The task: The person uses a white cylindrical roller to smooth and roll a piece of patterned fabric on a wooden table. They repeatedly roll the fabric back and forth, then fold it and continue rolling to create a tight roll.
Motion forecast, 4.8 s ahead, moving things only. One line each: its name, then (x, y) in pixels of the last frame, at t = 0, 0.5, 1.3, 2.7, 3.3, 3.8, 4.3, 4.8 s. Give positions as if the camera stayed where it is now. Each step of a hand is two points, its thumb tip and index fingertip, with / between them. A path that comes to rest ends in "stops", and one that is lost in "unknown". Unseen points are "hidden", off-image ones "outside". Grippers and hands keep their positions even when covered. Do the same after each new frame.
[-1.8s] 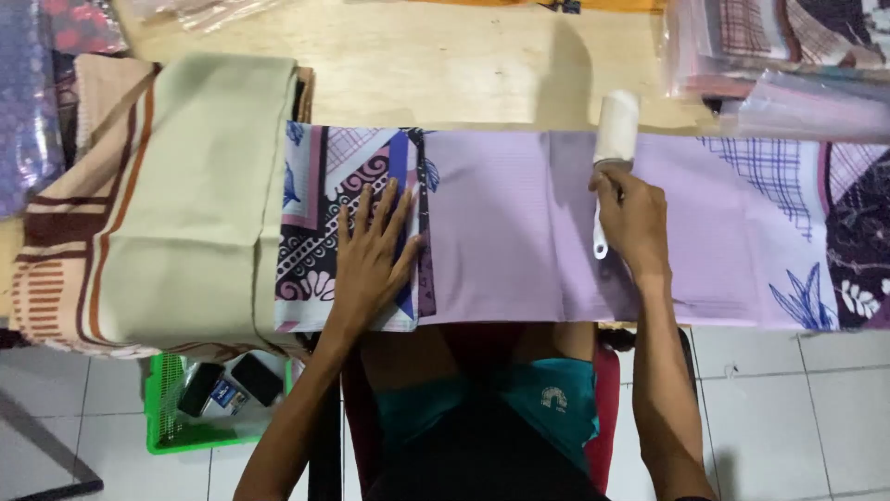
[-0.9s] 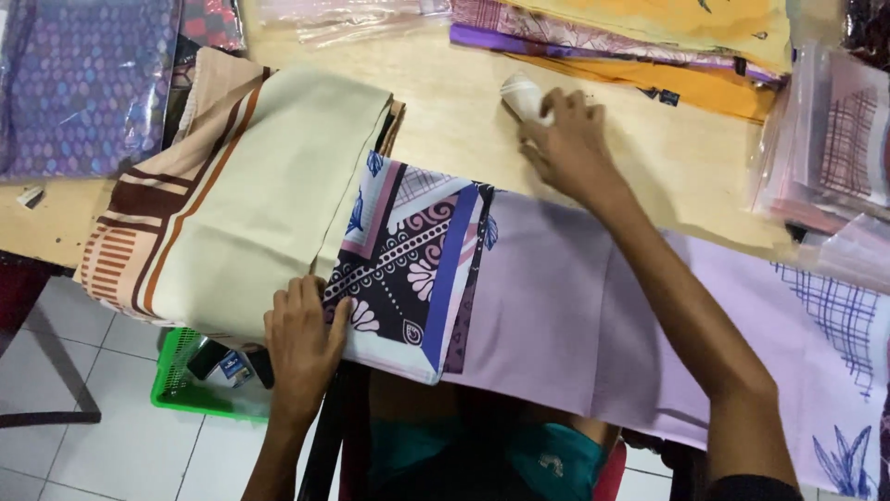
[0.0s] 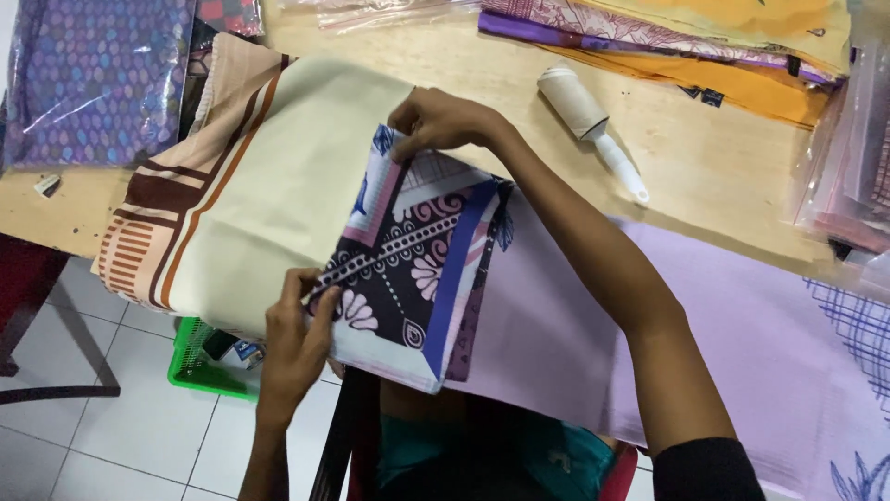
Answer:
white lint roller: (583, 116) (583, 116) (572, 104) (428, 141) (418, 170) (369, 340) (476, 266) (491, 161)
lilac patterned fabric: (584, 327) (596, 328) (627, 362) (520, 374) stops
left hand: (334, 288)/(327, 281) (379, 301)/(359, 267) (345, 286)/(327, 257) (411, 327)/(411, 273) (366, 254)/(363, 204) (416, 208)/(420, 183) (422, 379)/(426, 319) (436, 389)/(445, 337)
right hand: (394, 158)/(394, 156) (415, 133)/(421, 134) (541, 103)/(577, 62) (458, 171)/(465, 145) (442, 210)/(450, 193) (425, 357)/(412, 339) (515, 291)/(517, 274) (523, 193)/(529, 177)

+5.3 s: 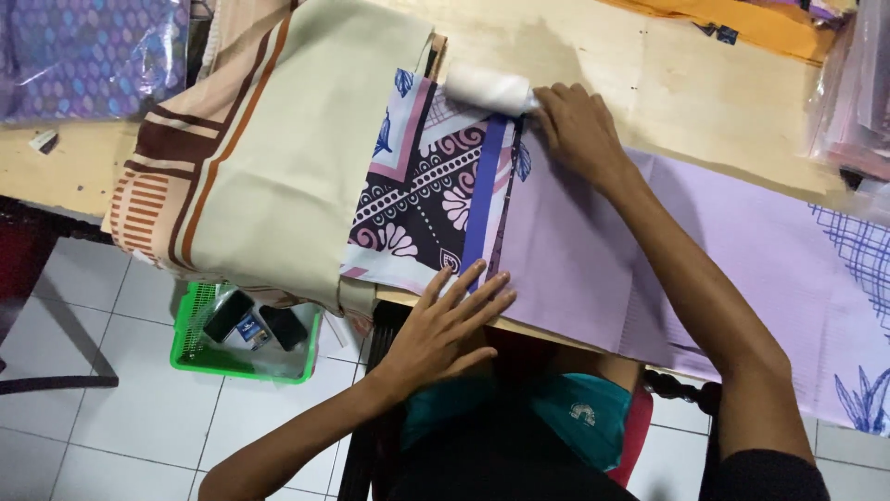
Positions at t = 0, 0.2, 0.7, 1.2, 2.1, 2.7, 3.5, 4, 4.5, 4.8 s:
white lint roller: (501, 92) (498, 103) (476, 253) (541, 166) (413, 27) (592, 18) (665, 97) (652, 114) (668, 104) (668, 119)
lilac patterned fabric: (612, 250) (612, 250) (612, 250) (612, 250) (657, 279) (794, 320) (809, 314) (786, 304) stops
left hand: (502, 356)/(515, 291) (490, 342)/(508, 281) (482, 166)/(497, 151) (467, 245)/(476, 196) (394, 244)/(387, 226) (592, 284)/(589, 287) (621, 339)/(626, 333) (620, 347)/(620, 338) (634, 349)/(639, 343) (641, 352)/(640, 346)
right hand: (532, 110)/(535, 98) (533, 141)/(534, 125) (519, 277)/(515, 259) (553, 215)/(563, 181) (445, 87)/(450, 83) (594, 92)/(598, 84) (658, 158)/(665, 150) (656, 165)/(662, 154) (668, 160)/(680, 154) (672, 172)/(679, 162)

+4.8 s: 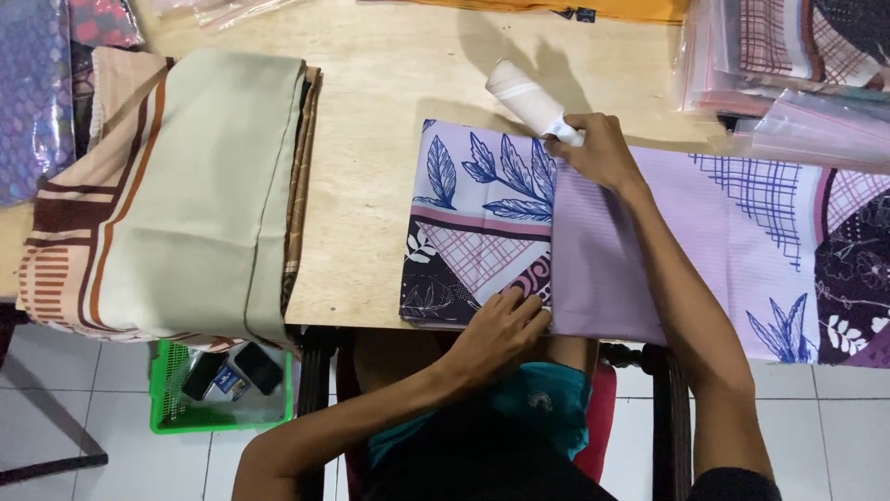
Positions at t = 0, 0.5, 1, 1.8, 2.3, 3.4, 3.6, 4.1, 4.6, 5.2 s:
white lint roller: (531, 104) (540, 102) (544, 102) (550, 105) (483, 191) (497, 162) (560, 160) (655, 170) (568, 256) (572, 311)
lilac patterned fabric: (633, 250) (638, 252) (639, 251) (645, 251) (661, 247) stops
left hand: (543, 326)/(543, 321) (553, 328)/(562, 315) (557, 328)/(569, 313) (565, 333)/(578, 317) (506, 319)/(535, 275) (481, 181)/(471, 140) (485, 184)/(474, 141) (544, 130)/(562, 116) (555, 206)/(577, 188) (574, 195)/(576, 171)
right hand: (548, 152)/(553, 142) (559, 148)/(562, 141) (562, 148)/(566, 139) (568, 152)/(574, 140) (518, 206)/(515, 193) (493, 212)/(486, 211) (546, 208)/(539, 210) (685, 229)/(684, 223) (615, 291)/(613, 266) (609, 379)/(636, 356)

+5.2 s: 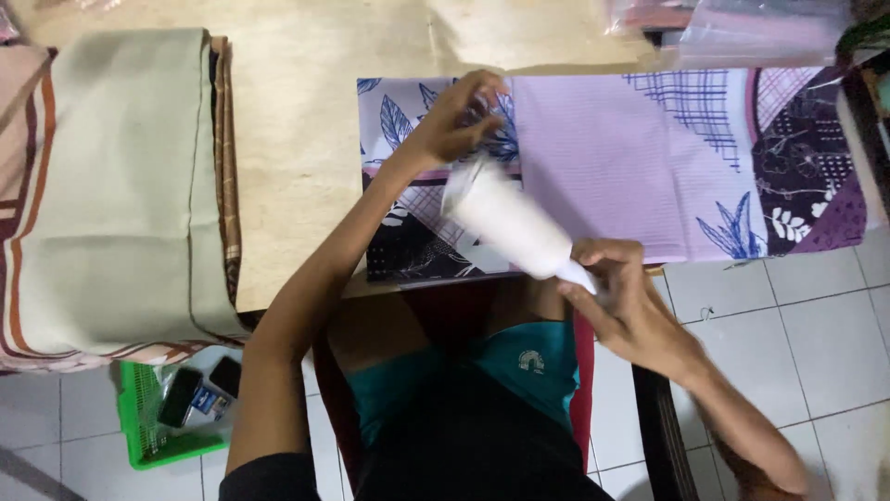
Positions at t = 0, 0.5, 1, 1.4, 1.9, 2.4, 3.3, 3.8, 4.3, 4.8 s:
white lint roller: (520, 230) (457, 258) (554, 262) (535, 255) (417, 140) (394, 191) (452, 242) (550, 232) (513, 180) (504, 79)
left hand: (507, 117)/(506, 94) (446, 228)/(464, 189) (448, 226)/(463, 187) (431, 209)/(449, 184) (421, 31)/(429, 29) (435, 117)/(457, 101) (419, 216)/(420, 172) (427, 238)/(425, 184) (522, 303)/(552, 243) (518, 304)/(551, 240)
right hand: (567, 289)/(587, 259) (457, 314)/(438, 315) (546, 311)/(529, 310) (540, 310)/(524, 305) (456, 169)/(454, 139) (437, 201)/(436, 187) (463, 305)/(457, 307) (544, 285)/(535, 279) (558, 202)/(559, 179) (542, 88)/(543, 75)

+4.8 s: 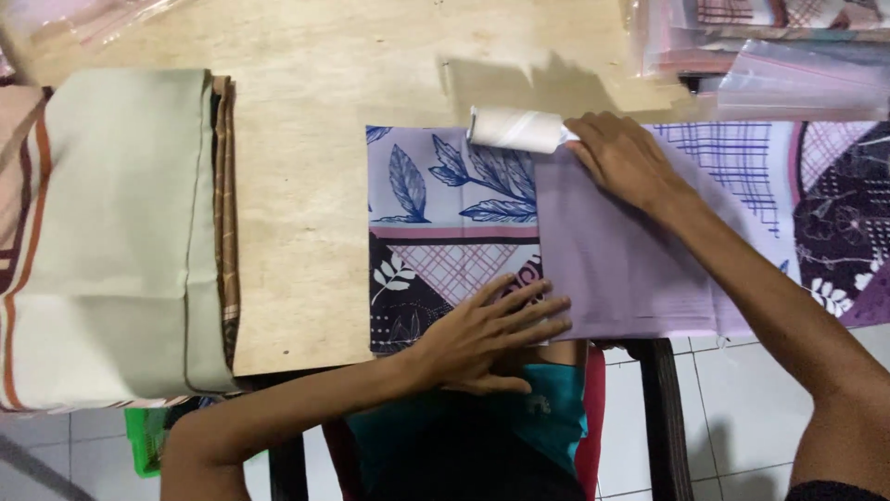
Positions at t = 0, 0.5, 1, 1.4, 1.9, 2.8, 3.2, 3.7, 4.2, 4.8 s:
white lint roller: (527, 131) (409, 214) (397, 122) (394, 148) (395, 267) (598, 276) (612, 237) (607, 237) (645, 230) (571, 330)
lilac patterned fabric: (633, 234) (633, 234) (633, 234) (633, 234) (633, 234) (633, 234) (650, 230) (643, 238) (640, 245) (640, 245)
left hand: (534, 395)/(572, 326) (488, 350)/(514, 288) (486, 349)/(516, 291) (432, 246)/(442, 211) (420, 167)/(422, 159) (425, 173)/(371, 142) (402, 177)/(366, 143) (382, 171)/(365, 144) (352, 175)/(321, 129) (481, 177)/(507, 172)
right hand: (568, 145)/(569, 128) (452, 211)/(444, 192) (433, 130)/(433, 114) (448, 171)/(441, 149) (442, 276)/(434, 260) (598, 333)/(601, 314) (608, 308)/(618, 284) (609, 315)/(617, 288) (660, 308)/(652, 283) (560, 412)/(556, 397)

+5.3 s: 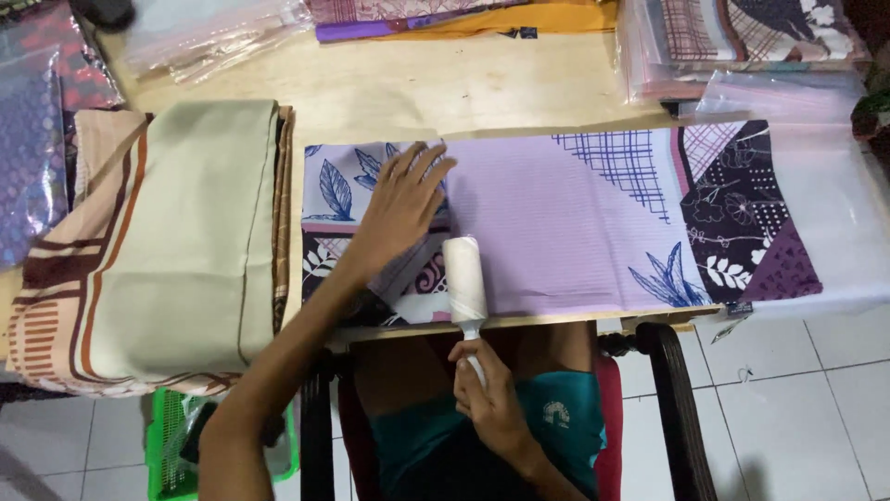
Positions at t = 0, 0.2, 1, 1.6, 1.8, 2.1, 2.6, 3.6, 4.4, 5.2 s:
white lint roller: (466, 292) (465, 290) (472, 290) (494, 291) (523, 287) (689, 209) (668, 186) (628, 124) (615, 287) (605, 282)
left hand: (439, 192)/(450, 169) (442, 247)/(439, 209) (446, 255)/(448, 211) (451, 254)/(449, 210) (451, 254)/(449, 210) (461, 258)/(453, 214) (466, 264)/(457, 218) (461, 215)/(454, 168) (450, 255)/(446, 211) (450, 254)/(443, 210)
right hand: (458, 361)/(447, 365) (462, 351)/(450, 356) (481, 346)/(471, 357) (505, 351)/(497, 354) (532, 353)/(524, 347) (615, 261)/(614, 257) (617, 236)/(625, 214) (596, 196)/(582, 204) (599, 347)/(589, 339) (592, 338)/(570, 341)

